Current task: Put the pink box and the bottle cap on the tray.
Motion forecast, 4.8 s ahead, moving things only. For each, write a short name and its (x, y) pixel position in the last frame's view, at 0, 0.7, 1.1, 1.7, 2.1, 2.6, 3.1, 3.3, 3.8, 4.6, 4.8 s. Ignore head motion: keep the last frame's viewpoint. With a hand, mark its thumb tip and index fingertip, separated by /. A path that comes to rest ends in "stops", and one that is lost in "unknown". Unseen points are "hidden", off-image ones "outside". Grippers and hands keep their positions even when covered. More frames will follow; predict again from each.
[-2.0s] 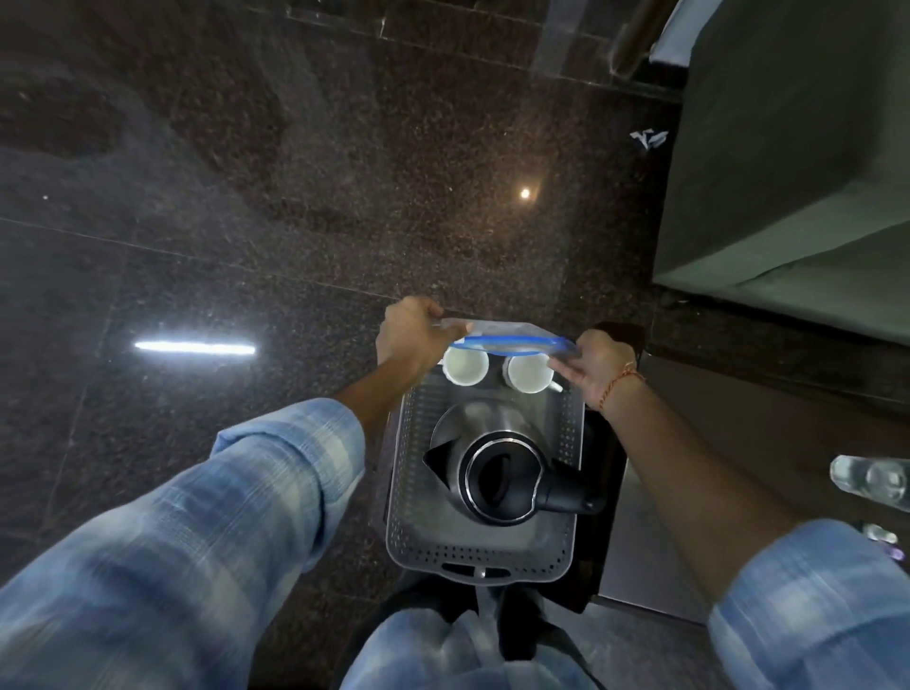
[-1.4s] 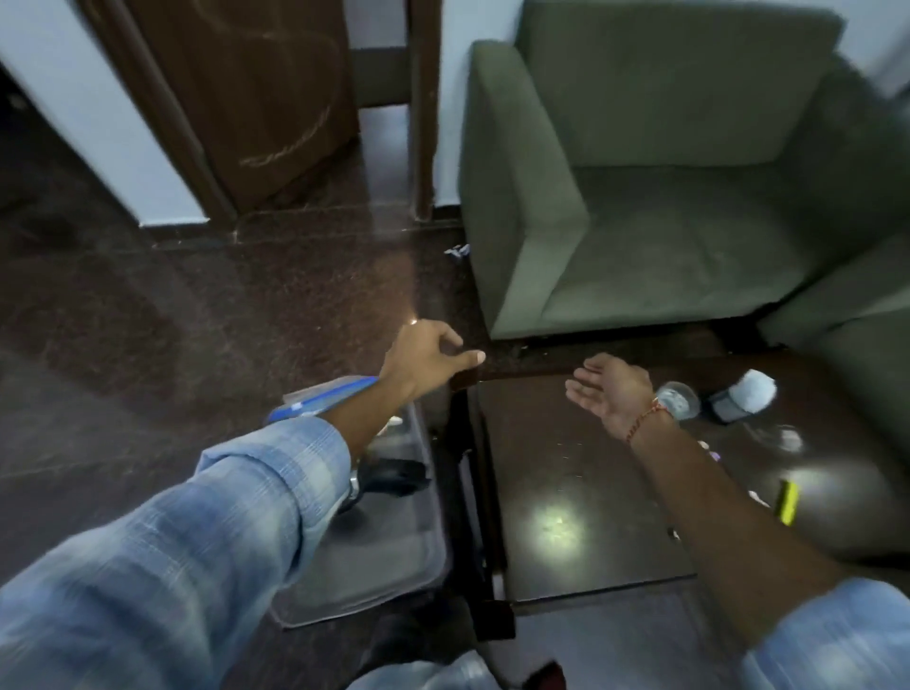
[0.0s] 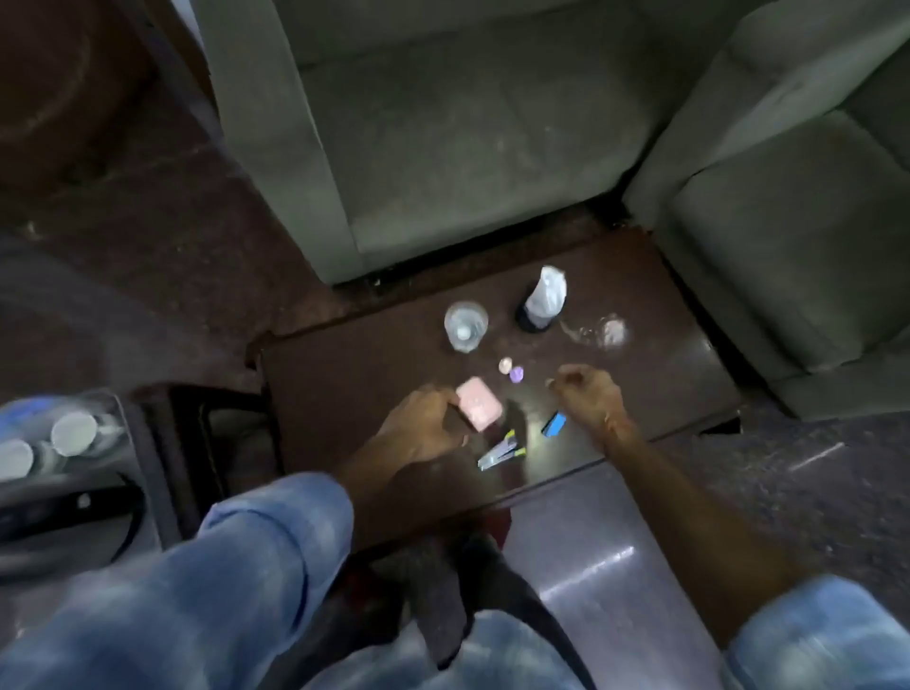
pink box: (479, 403) (483, 394) (484, 397) (394, 393) (191, 499) outside outside outside (16, 610) (24, 608) (24, 608)
white and purple bottle caps: (510, 370) (510, 370) (506, 367) (429, 362) (224, 437) (26, 573) (88, 562) (96, 560) (126, 538) (145, 542) (145, 542)
left hand: (468, 439)/(463, 405) (499, 421)/(479, 369) (489, 423)/(479, 374) (413, 422)/(375, 364) (219, 532)/(157, 462) outside outside outside outside/(10, 565) outside outside
right hand: (550, 378)/(555, 376) (507, 370)/(503, 349) (510, 370)/(503, 361) (437, 366)/(424, 361) (234, 441)/(217, 434) (23, 570)/(19, 571) (83, 558)/(85, 560) (91, 564)/(90, 560) (115, 543)/(119, 540) (83, 542)/(125, 518) (101, 526)/(135, 508)

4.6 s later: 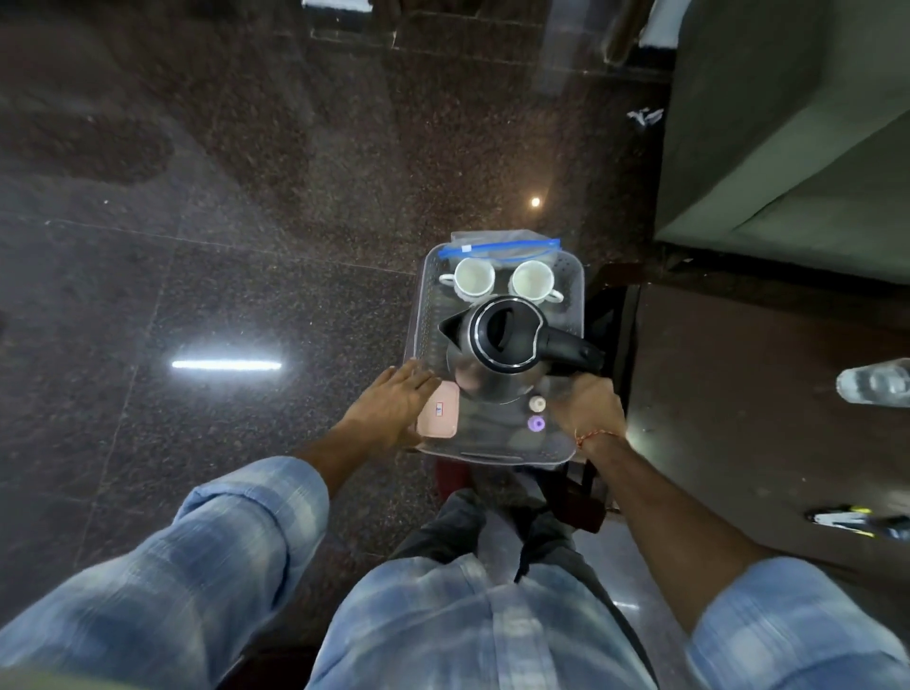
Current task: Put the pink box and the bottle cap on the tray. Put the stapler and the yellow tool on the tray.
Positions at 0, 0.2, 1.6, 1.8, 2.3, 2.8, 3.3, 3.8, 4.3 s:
metal stapler with yellow tips: (842, 519) (842, 519) (842, 519) (842, 519) (857, 521) (805, 520) (846, 507) (836, 480) (531, 552)
long yellow tool: outside outside outside outside outside outside outside outside (769, 543)
left hand: (422, 436)/(436, 371) (420, 435)/(439, 376) outside outside outside (859, 535)/(852, 513) outside/(902, 509) outside (604, 652)/(581, 629)
right hand: (547, 397)/(568, 394) (607, 403)/(621, 401) outside outside outside outside outside outside (777, 560)/(750, 545)

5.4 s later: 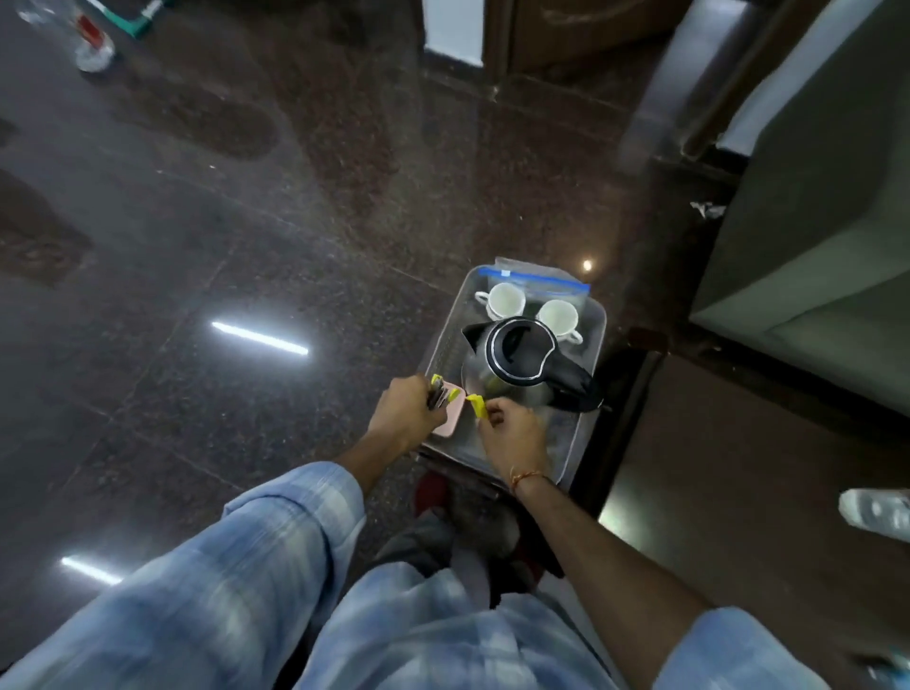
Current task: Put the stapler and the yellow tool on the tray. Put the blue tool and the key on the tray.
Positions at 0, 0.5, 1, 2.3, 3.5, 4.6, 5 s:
long yellow tool: (479, 410) (470, 444) (482, 450) stops
small blue tool: (890, 670) (890, 670) (890, 670) (890, 670) (895, 681) (876, 660) outside
left hand: (442, 416)/(428, 412) (450, 410)/(435, 405) (444, 412)/(434, 401) outside outside outside outside
right hand: (478, 415)/(480, 414) (486, 448)/(479, 438) (522, 454)/(522, 454) outside outside outside outside

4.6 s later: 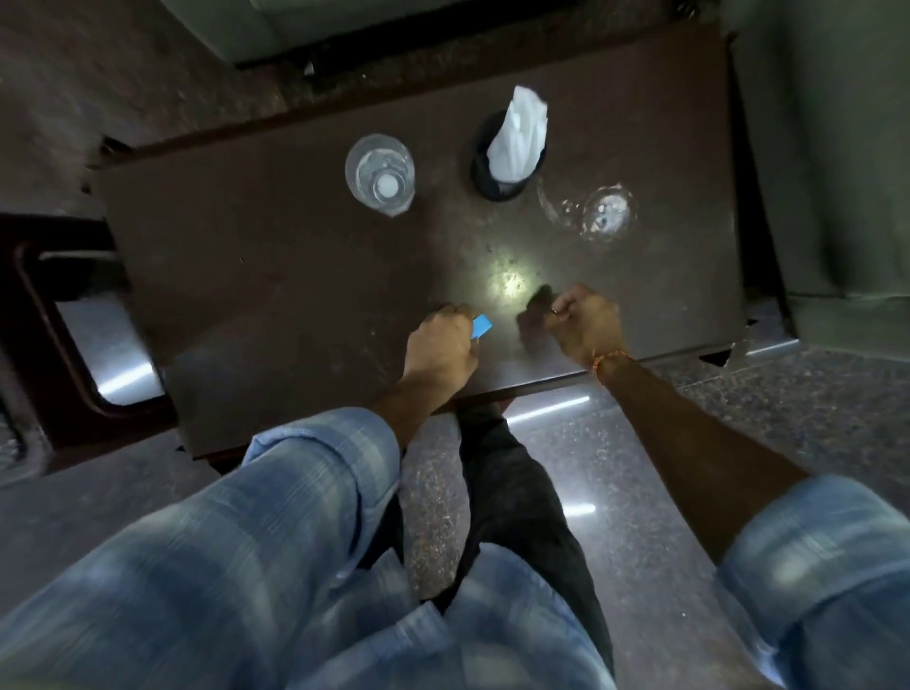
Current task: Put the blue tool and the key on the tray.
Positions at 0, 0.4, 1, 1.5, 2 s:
small blue tool: (479, 327) (379, 326) (134, 440) outside outside
silver key: (552, 312) (484, 286) (158, 401) outside outside
left hand: (472, 336)/(468, 320) (352, 360)/(346, 342) (64, 510)/(63, 484) outside outside
right hand: (555, 318)/(556, 315) (476, 307)/(486, 302) (111, 453)/(116, 449) outside outside

